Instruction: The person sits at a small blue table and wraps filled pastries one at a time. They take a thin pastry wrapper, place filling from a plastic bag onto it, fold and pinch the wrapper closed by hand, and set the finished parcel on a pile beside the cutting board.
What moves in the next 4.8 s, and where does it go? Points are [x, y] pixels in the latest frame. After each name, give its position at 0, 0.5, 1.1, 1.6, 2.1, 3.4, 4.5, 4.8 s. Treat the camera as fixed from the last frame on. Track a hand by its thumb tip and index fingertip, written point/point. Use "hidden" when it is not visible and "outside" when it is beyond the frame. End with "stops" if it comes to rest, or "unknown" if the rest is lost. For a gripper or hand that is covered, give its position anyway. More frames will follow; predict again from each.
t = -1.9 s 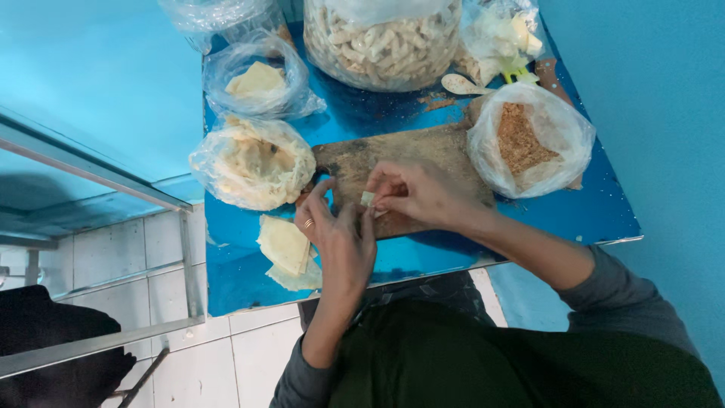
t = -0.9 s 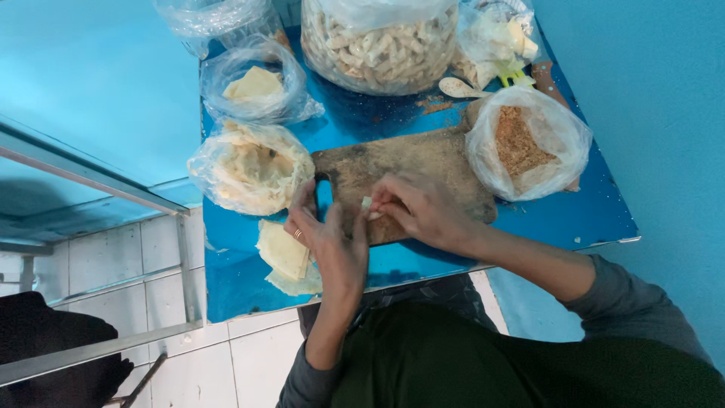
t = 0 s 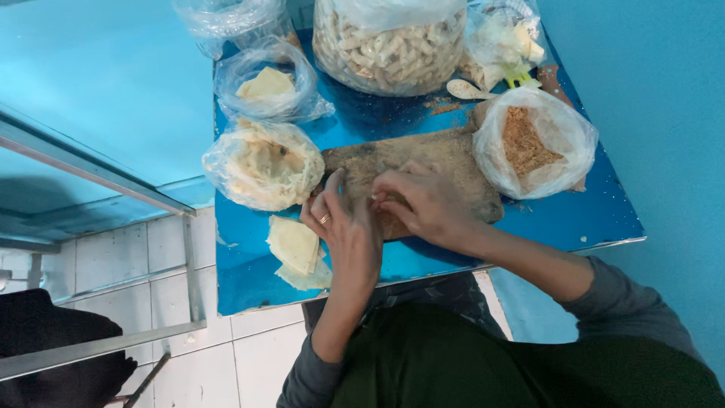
small rolled pastry: [373, 201] [363, 196] [364, 184] hidden hidden hidden hidden hidden
stack of thin pastry wrappers: [293, 244] [293, 244] [293, 244] [298, 241] [290, 237] [416, 121] [366, 230] [360, 233]
left hand: [369, 207]/[365, 195] [289, 251]/[254, 232] [305, 247]/[286, 225] [294, 238]/[274, 231] [282, 232]/[245, 217] [304, 242]/[298, 225] [366, 240]/[374, 229] [349, 242]/[359, 231]
right hand: [384, 206]/[379, 191] [362, 177]/[353, 162] [372, 193]/[357, 167] outside outside [413, 133]/[409, 92] [387, 229]/[388, 197] [412, 200]/[412, 177]

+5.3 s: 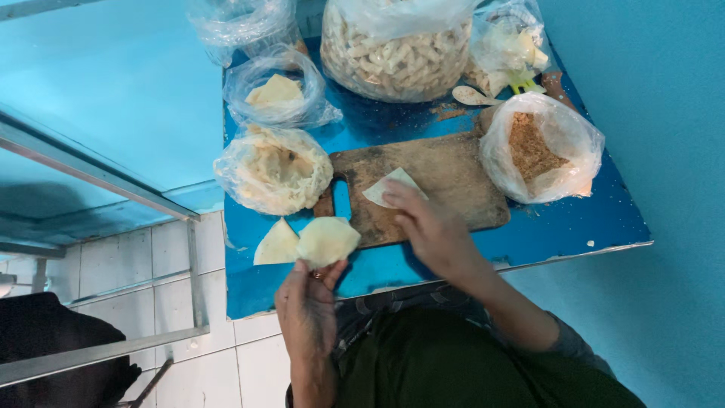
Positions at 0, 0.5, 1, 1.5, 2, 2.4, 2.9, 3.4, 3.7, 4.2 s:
stack of thin pastry wrappers: [327, 241] [366, 241] [369, 248] [300, 247] [299, 240] [298, 243] [299, 249] stops
pale pastry wrapper: hidden hidden [390, 234] [442, 178] [384, 203] [394, 204] [408, 202] [407, 208] [409, 209] [410, 202]
left hand: [297, 262]/[319, 247] [344, 255]/[369, 244] [363, 259]/[378, 244] [306, 254]/[289, 235] [303, 249]/[294, 226] [310, 256]/[307, 220] [408, 222]/[385, 192] [412, 226]/[386, 200] stops
right hand: [396, 217]/[389, 186] [379, 247]/[380, 232] [406, 231]/[398, 223] [448, 187]/[454, 170] [403, 222]/[378, 191] [412, 226]/[389, 197] [427, 183]/[391, 154] [318, 170]/[317, 176] [411, 169]/[382, 184] [423, 206]/[398, 177]

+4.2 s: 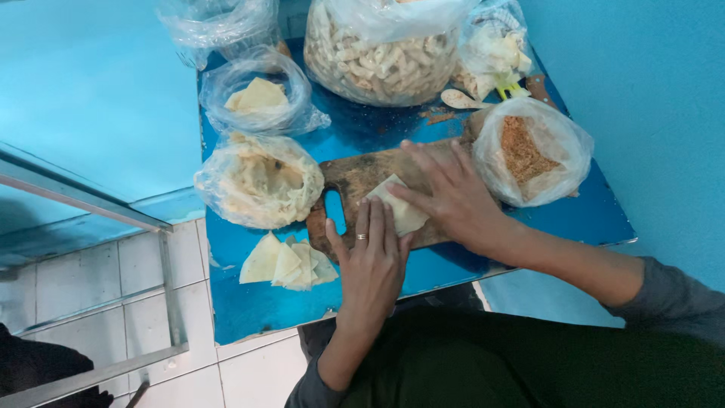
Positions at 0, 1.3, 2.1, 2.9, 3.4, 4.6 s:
pale pastry wrapper: [406, 211] [403, 213] [391, 220] [407, 218] stops
left hand: [408, 235]/[382, 206] [361, 240]/[356, 220] [378, 227]/[371, 217] [388, 233]/[381, 224] [383, 231]/[378, 226] [392, 223]/[390, 214]
right hand: [417, 214]/[392, 185] [509, 168]/[516, 126] [396, 223]/[395, 207] [516, 176]/[526, 143] [468, 183]/[484, 150] [420, 214]/[428, 187]

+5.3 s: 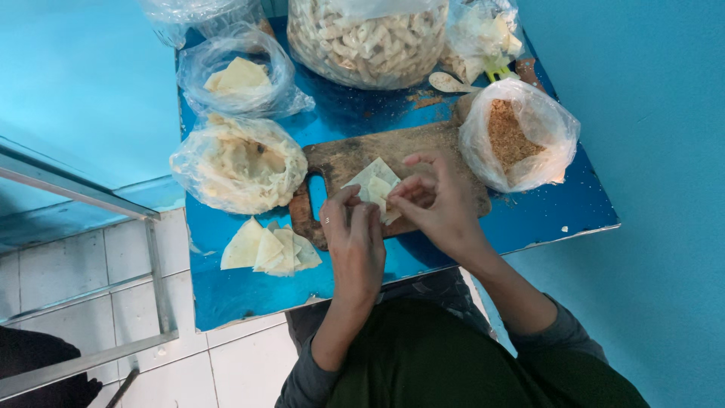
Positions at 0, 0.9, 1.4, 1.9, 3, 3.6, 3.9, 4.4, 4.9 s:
pale pastry wrapper: [384, 198] [385, 181] [380, 182] [385, 189] [379, 168] [376, 167] [379, 168] [371, 169] [398, 132]
left hand: [378, 213]/[372, 207] [374, 201]/[362, 190] [368, 201]/[368, 194] [366, 211]/[365, 203] [368, 188]/[368, 178] [370, 186]/[366, 174] [369, 185]/[368, 179] [349, 199]/[350, 170] [357, 201]/[356, 197]
right hand: [395, 202]/[409, 164] [387, 193]/[383, 167] [388, 191]/[387, 167] [413, 199]/[417, 172] [386, 194]/[385, 176] [385, 189]/[384, 177] [384, 179]/[382, 162] [374, 160]/[368, 137] [405, 143]/[410, 103]

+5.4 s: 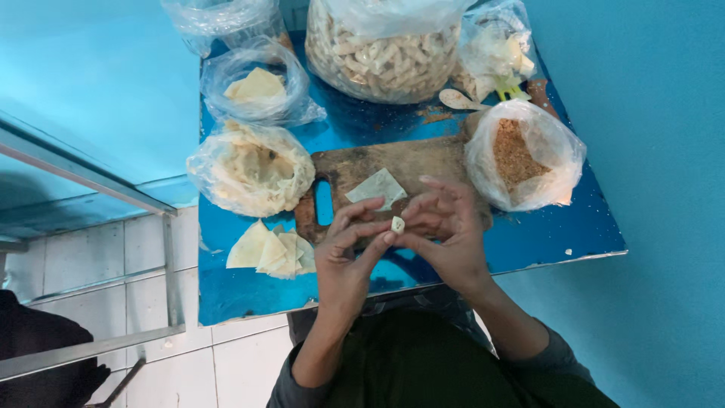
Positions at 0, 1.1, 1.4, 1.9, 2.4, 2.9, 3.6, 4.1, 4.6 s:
pale pastry wrapper: [398, 224] [414, 276] [415, 275] [407, 264] [397, 252] outside [393, 205] [401, 229] [403, 227]
left hand: [394, 238]/[393, 222] [401, 279]/[391, 268] [408, 283]/[395, 270] [395, 271]/[387, 261] [390, 255]/[375, 236] [357, 189]/[345, 169] [376, 213]/[370, 203] [384, 230]/[382, 221] [391, 231]/[388, 221]
right hand: [399, 243]/[426, 180] [433, 269]/[410, 224] [431, 271]/[416, 229] [428, 253]/[419, 211] [404, 263]/[392, 217] [409, 3]/outside [427, 202]/[423, 144] [420, 223]/[403, 173] [415, 224]/[425, 179]

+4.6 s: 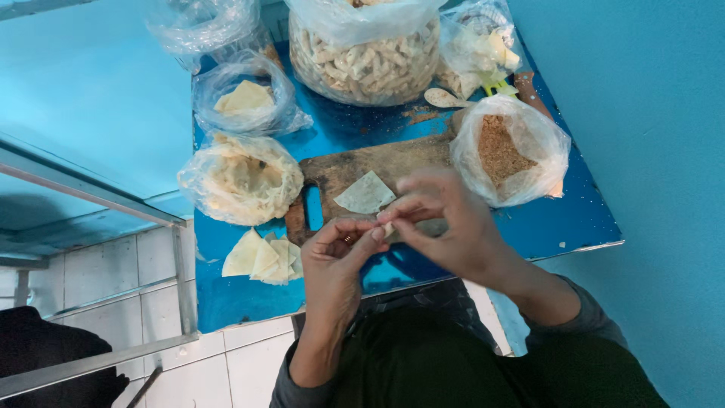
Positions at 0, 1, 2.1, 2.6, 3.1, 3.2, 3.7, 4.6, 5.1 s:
thin triangular pastry wrapper: [365, 194] [371, 193] [399, 196] [363, 216] [367, 216] [370, 215] [374, 216] stops
left hand: [377, 233]/[373, 223] [349, 199]/[348, 189] [372, 191]/[368, 184] [348, 224]/[343, 220] [348, 224]/[343, 221] [349, 224]/[343, 220] [350, 234]/[349, 222] [370, 226]/[363, 218] [368, 234]/[366, 222]
right hand: [398, 225]/[404, 180] [474, 48]/[491, 4] [501, 155]/[528, 128] [368, 229]/[366, 209] [392, 227]/[379, 204] [396, 216]/[393, 194] [400, 221]/[398, 194] [387, 223]/[389, 197] [393, 219]/[400, 187]

